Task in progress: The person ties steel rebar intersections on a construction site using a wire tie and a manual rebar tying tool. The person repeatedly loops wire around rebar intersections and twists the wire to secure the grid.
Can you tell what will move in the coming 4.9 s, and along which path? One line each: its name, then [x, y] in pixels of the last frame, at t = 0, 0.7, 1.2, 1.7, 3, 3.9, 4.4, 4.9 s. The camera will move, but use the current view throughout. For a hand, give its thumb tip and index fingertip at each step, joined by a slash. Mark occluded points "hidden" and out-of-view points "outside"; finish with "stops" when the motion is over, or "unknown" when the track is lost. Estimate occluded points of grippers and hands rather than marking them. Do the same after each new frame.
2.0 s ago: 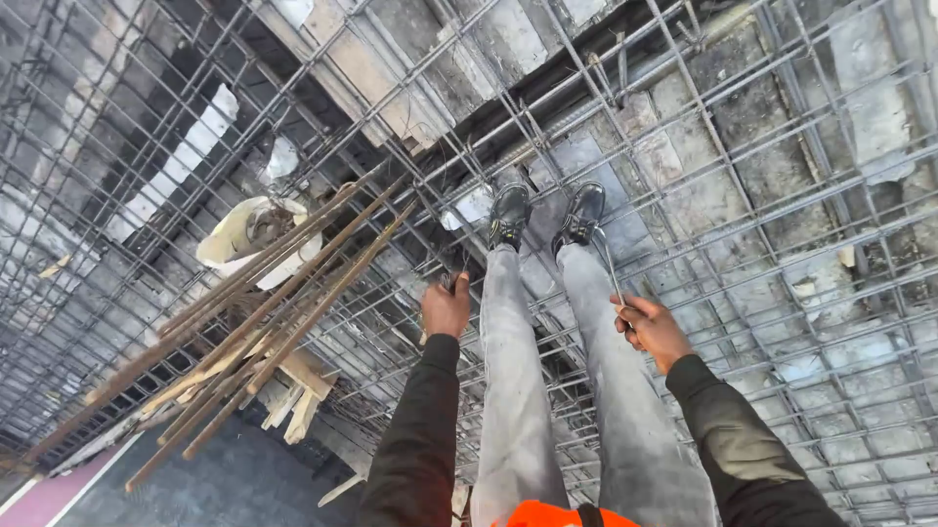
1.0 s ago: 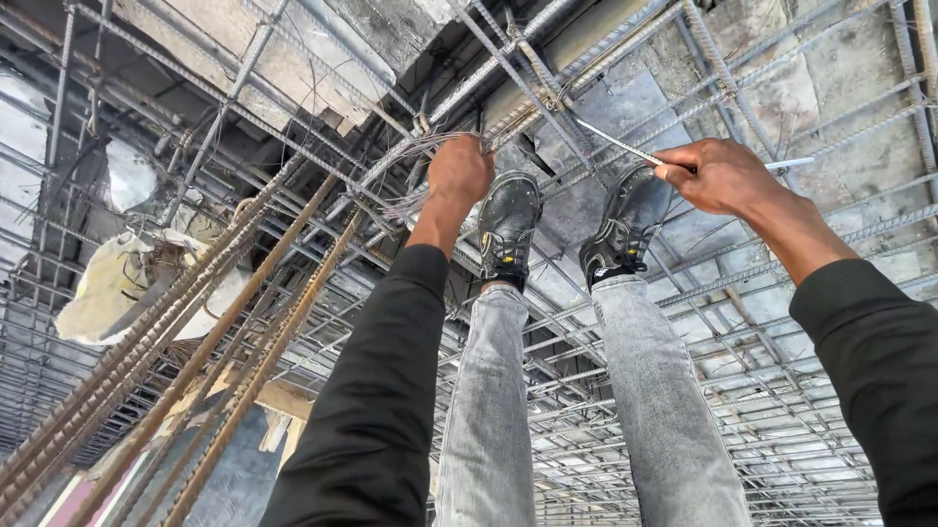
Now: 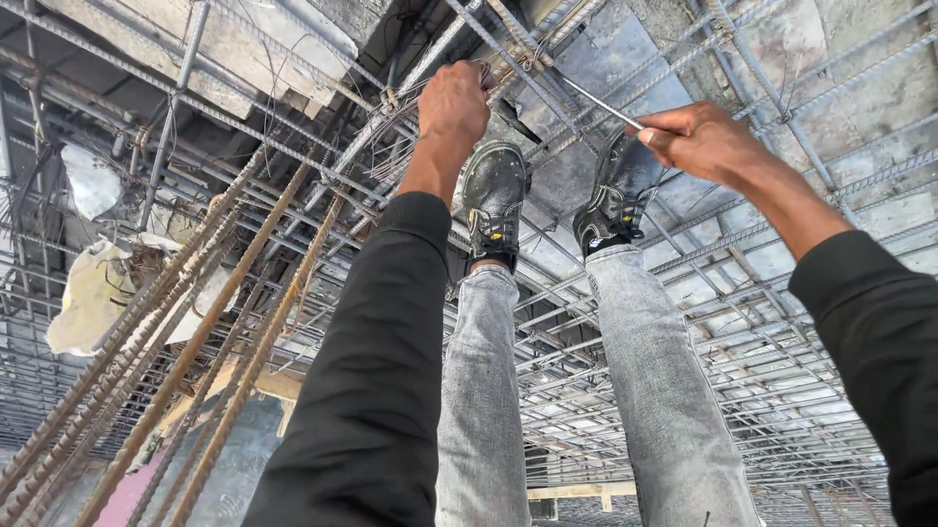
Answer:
metal rebar tying hook: [627, 120] [617, 120] [623, 120] [640, 123] [537, 231] [676, 101] [588, 196] [701, 48]
bundle of thin tie wire: [418, 124] [423, 106] [419, 108] [422, 107] [503, 155] [544, 158] [463, 250] [527, 348]
left hand: [481, 93]/[481, 96] [486, 74]/[467, 55] [444, 91]/[428, 53] [445, 95]/[433, 53] [515, 120]/[517, 146] [568, 79]/[588, 98] [472, 220]/[484, 236] [547, 318]/[581, 358]
right hand: [646, 136]/[637, 125] [632, 135]/[622, 129] [634, 131]/[625, 121] [652, 137]/[647, 121] [539, 277]/[549, 233] [723, 130]/[710, 106] [637, 228]/[624, 236] [804, 58]/[806, 74]

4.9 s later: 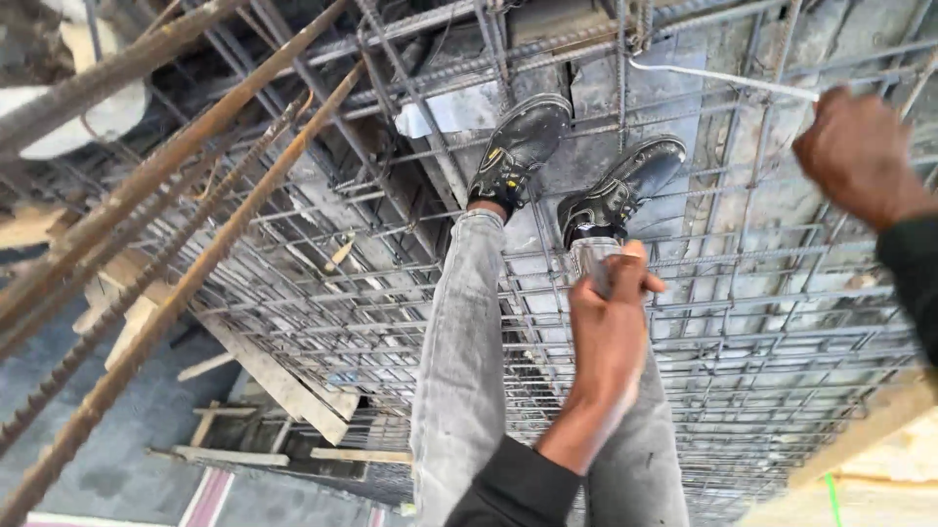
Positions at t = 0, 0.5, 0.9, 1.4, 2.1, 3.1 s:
metal rebar tying hook: [762, 85] [703, 103] [811, 38] [680, 155] [686, 171] outside
bundle of thin tie wire: [598, 272] [628, 239] [608, 224] [616, 222] [642, 230] [830, 405]
left hand: [637, 248]/[660, 295] [665, 224]/[687, 266] [647, 204]/[670, 236] [672, 208]/[694, 239] [681, 227]/[703, 255] [851, 473]/[780, 516]
right hand: [831, 130]/[821, 144] [717, 143]/[719, 168] [867, 49]/[862, 81] [695, 216]/[687, 225] [712, 196]/[689, 208] outside/[905, 508]

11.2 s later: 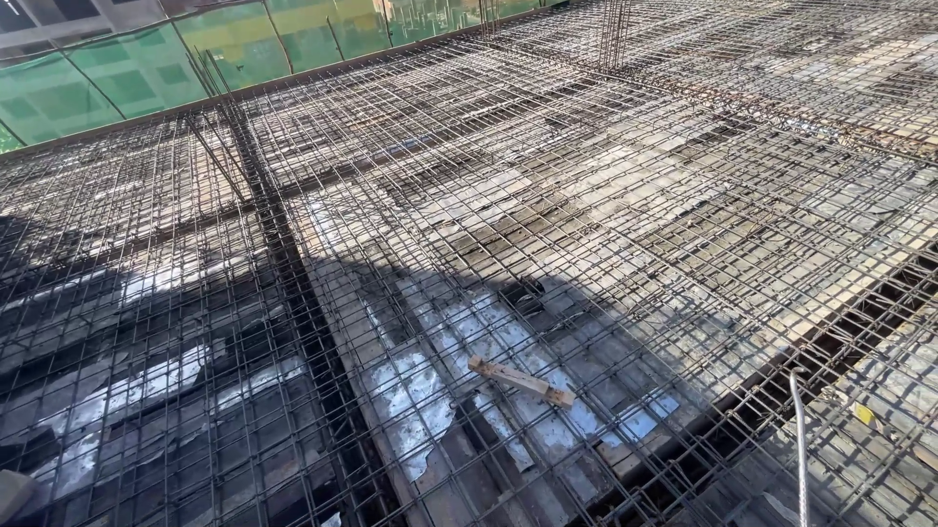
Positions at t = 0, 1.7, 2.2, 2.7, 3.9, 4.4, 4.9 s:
metal rebar tying hook: hidden hidden hidden [722, 418] outside outside outside

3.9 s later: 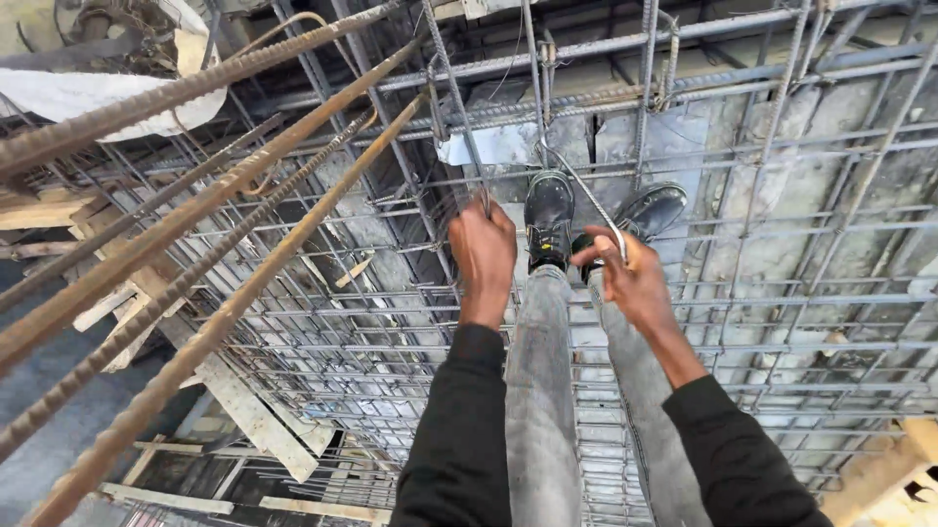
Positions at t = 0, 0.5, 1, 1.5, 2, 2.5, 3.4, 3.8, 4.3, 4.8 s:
metal rebar tying hook: [598, 208] [612, 203] [583, 216] [574, 199] [591, 196] [599, 184] [596, 180] [597, 178] [604, 165] [599, 176]
bundle of thin tie wire: [476, 212] [451, 164] [450, 140] [460, 133] [455, 124] [459, 120] [458, 126] stops
left hand: [493, 211]/[501, 212] [489, 140]/[489, 147] [488, 132]/[484, 136] [492, 130]/[504, 144] [487, 128]/[497, 132] [498, 131]/[506, 134] [495, 133]/[499, 133] [496, 134]/[502, 136] [501, 130]/[504, 135] [496, 138]/[505, 145]
right hand: [599, 236]/[587, 227] [611, 244]/[601, 237] [589, 237]/[583, 244] [577, 219]/[576, 217] [595, 211]/[588, 217] [611, 193]/[595, 205] [607, 187]/[594, 204] [607, 184]/[596, 203] [620, 178]/[607, 185] [614, 183]/[602, 197]

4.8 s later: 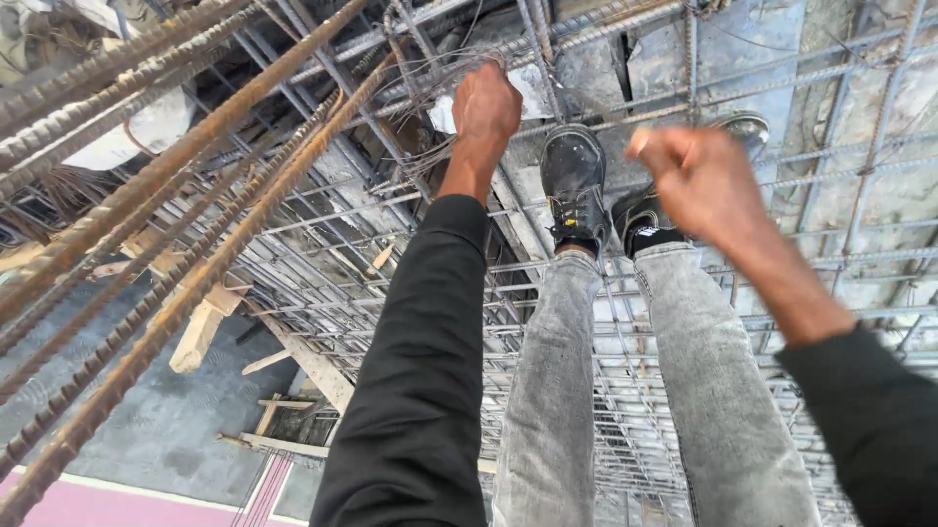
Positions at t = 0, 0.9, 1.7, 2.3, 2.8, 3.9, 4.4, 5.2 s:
metal rebar tying hook: [619, 135] [525, 214] [589, 151] [579, 176] [675, 118] [575, 193] [544, 201] [723, 196]
bundle of thin tie wire: [447, 91] [512, 118] [567, 136] [544, 161] [527, 297] [450, 282] [423, 301] [525, 274]
left hand: [493, 95]/[505, 100] [525, 134]/[524, 116] [576, 81]/[592, 97] [543, 146]/[559, 132] [516, 271]/[534, 268] [423, 261]/[441, 245] [395, 261]/[413, 245] [527, 242]/[565, 248]
right hand: [639, 142]/[627, 162] [533, 277]/[527, 245] [617, 197]/[611, 176] [614, 238]/[650, 280] [749, 157]/[762, 161] [625, 275]/[636, 271] [542, 189]/[522, 205] [613, 282]/[614, 268]

